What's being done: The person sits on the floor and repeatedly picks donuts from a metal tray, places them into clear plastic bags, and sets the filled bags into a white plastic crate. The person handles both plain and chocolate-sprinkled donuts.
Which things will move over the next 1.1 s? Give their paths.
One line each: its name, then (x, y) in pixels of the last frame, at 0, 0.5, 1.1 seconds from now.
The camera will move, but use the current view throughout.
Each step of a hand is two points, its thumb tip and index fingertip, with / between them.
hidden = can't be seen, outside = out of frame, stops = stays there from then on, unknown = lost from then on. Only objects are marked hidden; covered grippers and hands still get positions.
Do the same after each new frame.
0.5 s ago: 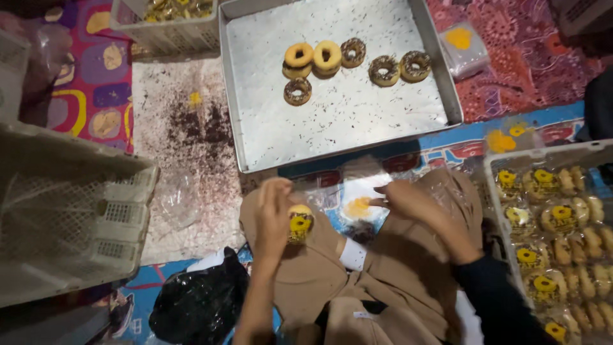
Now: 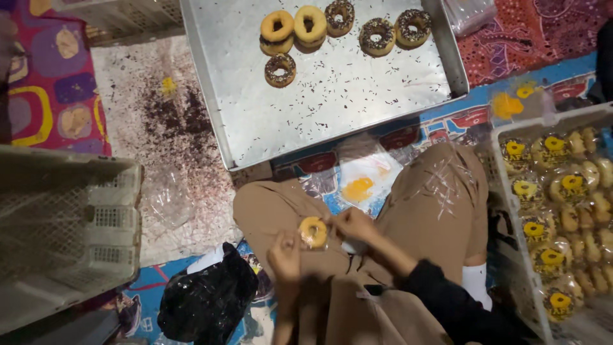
donut in clear plastic bag: (313, 232) (307, 171) hidden
empty clear plastic bag with yellow logo: (358, 190) (357, 184) (267, 154)
left hand: (296, 227)/(292, 234) (351, 177)/(341, 170) (244, 163)/(241, 145)
right hand: (336, 217)/(340, 221) (364, 171)/(363, 170) (296, 182)/(291, 165)

